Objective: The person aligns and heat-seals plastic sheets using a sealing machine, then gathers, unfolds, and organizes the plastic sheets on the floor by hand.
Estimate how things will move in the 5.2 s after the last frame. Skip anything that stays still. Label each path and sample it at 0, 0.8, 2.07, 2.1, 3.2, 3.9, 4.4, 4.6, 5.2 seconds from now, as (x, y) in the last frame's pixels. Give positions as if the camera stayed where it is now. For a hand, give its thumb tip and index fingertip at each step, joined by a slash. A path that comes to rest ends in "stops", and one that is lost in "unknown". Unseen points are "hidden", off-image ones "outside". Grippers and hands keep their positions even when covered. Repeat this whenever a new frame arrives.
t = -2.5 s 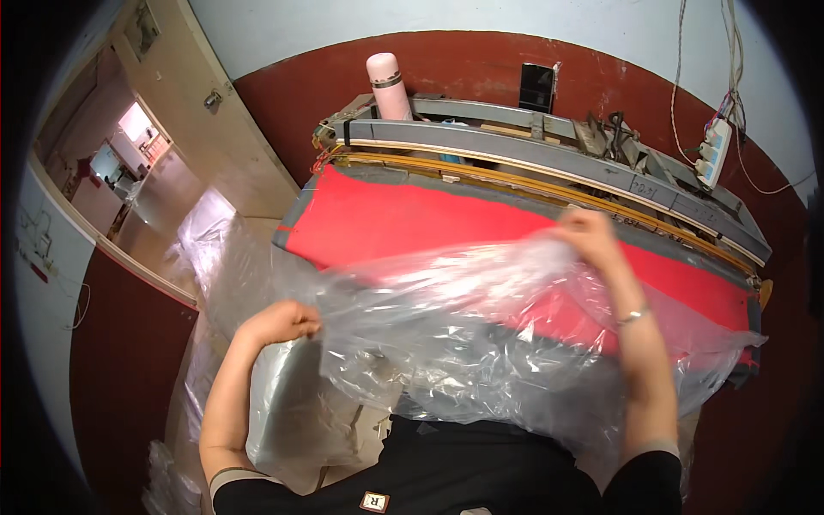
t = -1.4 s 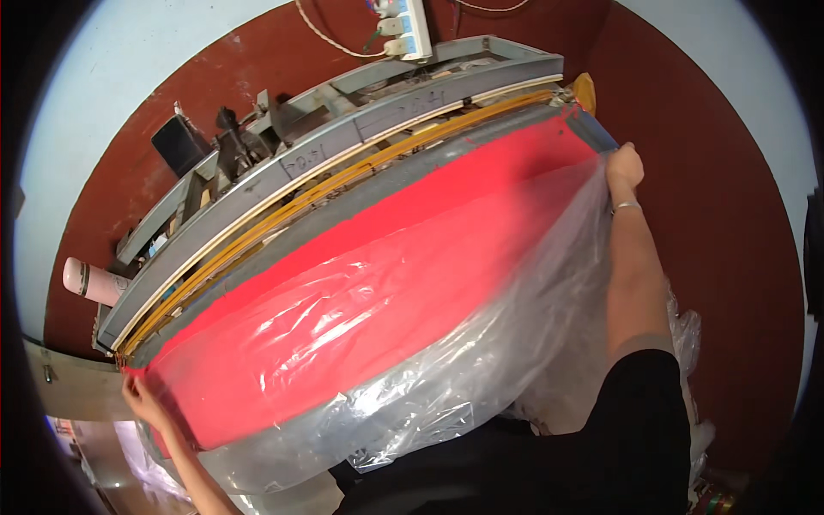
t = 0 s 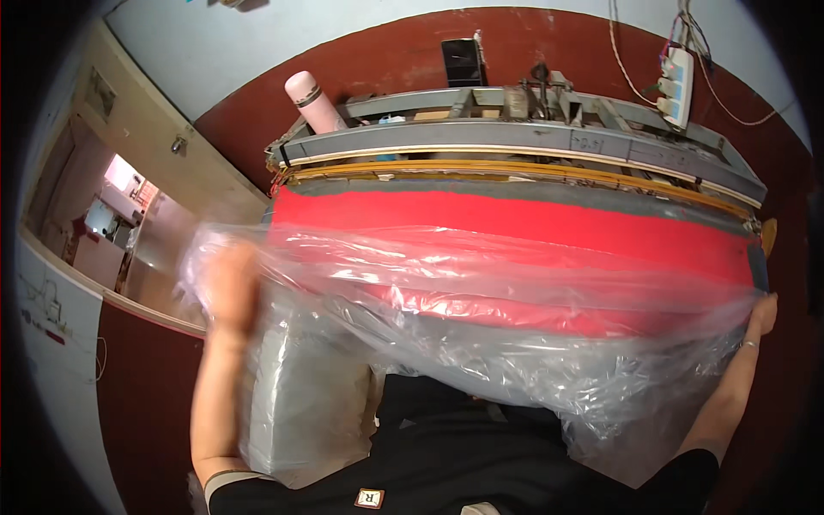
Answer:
large clear plastic sheet: (476, 328) (489, 323) (499, 283) (495, 295) (488, 327) (531, 347) (538, 342) (527, 333) (525, 332)
left hand: (260, 271)/(258, 244) (379, 218)/(372, 214) (312, 188)/(312, 186) (308, 194)/(308, 191) (234, 205)/(228, 196) (462, 274)/(463, 284) (580, 320)/(580, 315) (518, 248)/(519, 246) (518, 235)/(506, 221)
right hand: (769, 294)/(771, 298) (788, 297)/(784, 300) (683, 148)/(687, 143) (652, 146)/(657, 138) (775, 309)/(776, 312) (762, 286)/(765, 292) (758, 282)/(762, 287) (757, 280)/(762, 286) (782, 295)/(781, 293)

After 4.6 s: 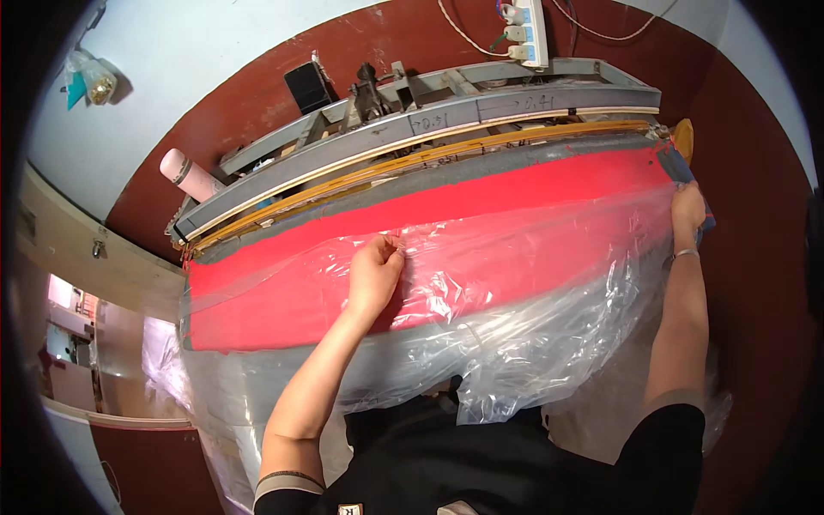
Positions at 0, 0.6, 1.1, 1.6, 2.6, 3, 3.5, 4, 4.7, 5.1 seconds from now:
large clear plastic sheet: (451, 322) (450, 321) (449, 292) (443, 281) (360, 354) (356, 357) (323, 340) (357, 327) (492, 309) (527, 290)
left hand: (405, 247)/(406, 245) (405, 233)/(390, 224) (277, 209)/(282, 213) (260, 213)/(261, 216) (284, 280)/(278, 279) (282, 301)/(275, 302) (143, 343)/(136, 336) (209, 325)/(205, 324) (317, 225)/(321, 221) (634, 321)/(640, 305)
right hand: (687, 187)/(694, 190) (721, 191)/(719, 190) (604, 135)/(607, 141) (599, 127)/(604, 130) (303, 269)/(298, 254) (311, 256)/(310, 258) (655, 154)/(652, 159) (689, 173)/(688, 187) (677, 168)/(675, 179) (660, 167)/(660, 174)

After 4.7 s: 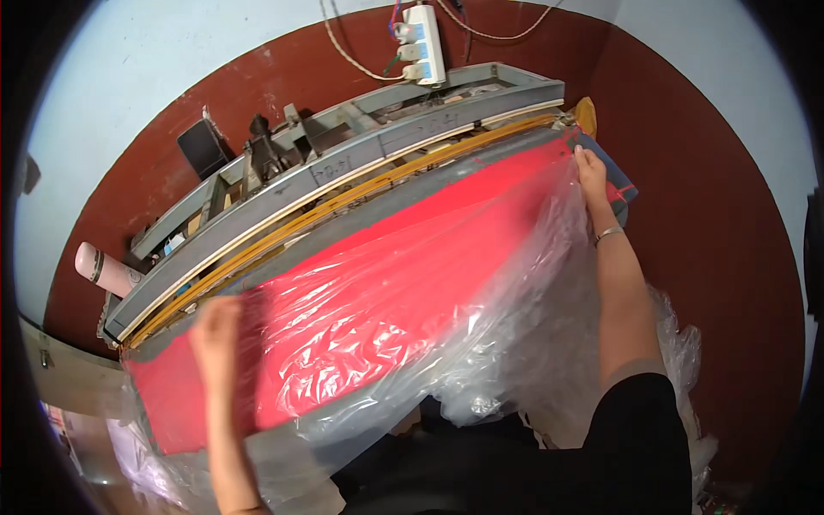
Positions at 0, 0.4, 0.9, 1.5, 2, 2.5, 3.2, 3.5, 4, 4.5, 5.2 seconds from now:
large clear plastic sheet: (431, 348) (456, 310) (378, 427) (361, 363) (333, 383) (346, 383) (370, 343) (361, 335) (328, 368) (369, 377) (414, 350)
left hand: (230, 314)/(231, 307) (580, 316)/(579, 296) unknown
right hand: (577, 150)/(577, 160) (560, 153)/(560, 160) (563, 152)/(568, 158) (570, 151)/(575, 155) (575, 150)/(576, 156) (646, 186)/(638, 188) (511, 122)/(513, 128) (529, 123)/(535, 124) (340, 185)/(341, 162) (522, 168)/(530, 176) (577, 170)/(586, 177)

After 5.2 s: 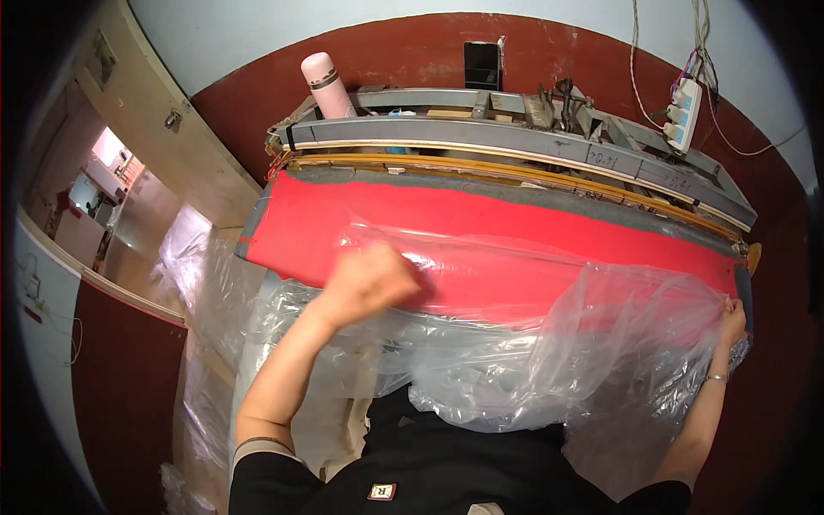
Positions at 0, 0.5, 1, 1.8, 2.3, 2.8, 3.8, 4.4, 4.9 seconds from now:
large clear plastic sheet: (521, 341) (519, 340) (514, 340) (500, 331) (503, 324) (505, 332) (521, 293) (500, 296) (486, 342)
left hand: (397, 263)/(397, 248) (356, 319)/(348, 283) (305, 261)/(305, 269) (365, 247)/(362, 221) (368, 193)/(369, 195) (376, 202)/(372, 198) (330, 158)/(328, 163) (331, 189)/(326, 190) (388, 220)/(389, 224)
right hand: (731, 296)/(731, 307) (730, 294)/(732, 305) (730, 296)/(732, 306) (730, 297)/(731, 308) (729, 298)/(730, 308) (740, 306)/(737, 307) (709, 227)/(710, 233) (722, 260)/(721, 271) (658, 224)/(659, 217)

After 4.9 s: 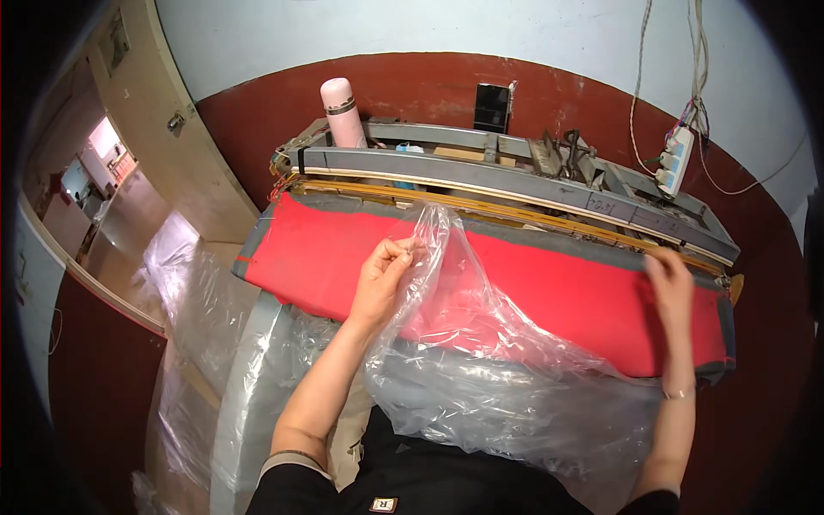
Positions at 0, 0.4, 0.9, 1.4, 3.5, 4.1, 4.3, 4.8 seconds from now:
large clear plastic sheet: (496, 373) (484, 372) (473, 356) (458, 358) (532, 390) (575, 384) (571, 388) (532, 371)
left hand: (409, 254)/(409, 257) (411, 311)/(410, 297) (242, 264)/(242, 262) (312, 243)/(299, 216) (467, 259)/(474, 254) (578, 407)/(582, 394) (561, 405)/(561, 401) (323, 364)/(342, 339)
right hand: (655, 266)/(655, 261) (497, 221)/(492, 226) (695, 264)/(690, 268) (735, 332)/(733, 335) (726, 324)/(726, 334) (725, 322)/(724, 328) stops

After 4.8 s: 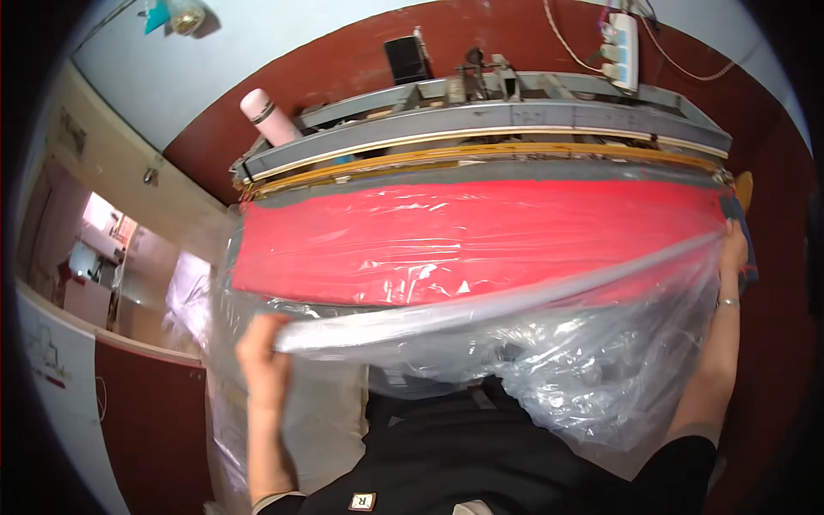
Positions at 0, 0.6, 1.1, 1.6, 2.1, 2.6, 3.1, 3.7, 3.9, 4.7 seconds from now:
large clear plastic sheet: (489, 315) (449, 303) (466, 308) (476, 311) (497, 281) (492, 272) (458, 290) (524, 316) (506, 310) (478, 303)
left hand: (277, 347)/(283, 321) (245, 285)/(250, 261) (362, 235)/(354, 203) (357, 198)/(352, 193) (292, 187)/(296, 191) (284, 187)/(283, 190) (269, 205)/(266, 203) (330, 299)/(320, 262) (290, 293)/(290, 286) (299, 242)/(297, 240)
right hand: (730, 220)/(732, 224) (731, 221)/(733, 226) (745, 233)/(744, 236) (780, 273)/(775, 269) (706, 175)/(707, 180) (703, 166)/(703, 171) (555, 118)/(561, 111) (697, 216)/(699, 224) (706, 219)/(708, 226) (705, 220)/(707, 228)

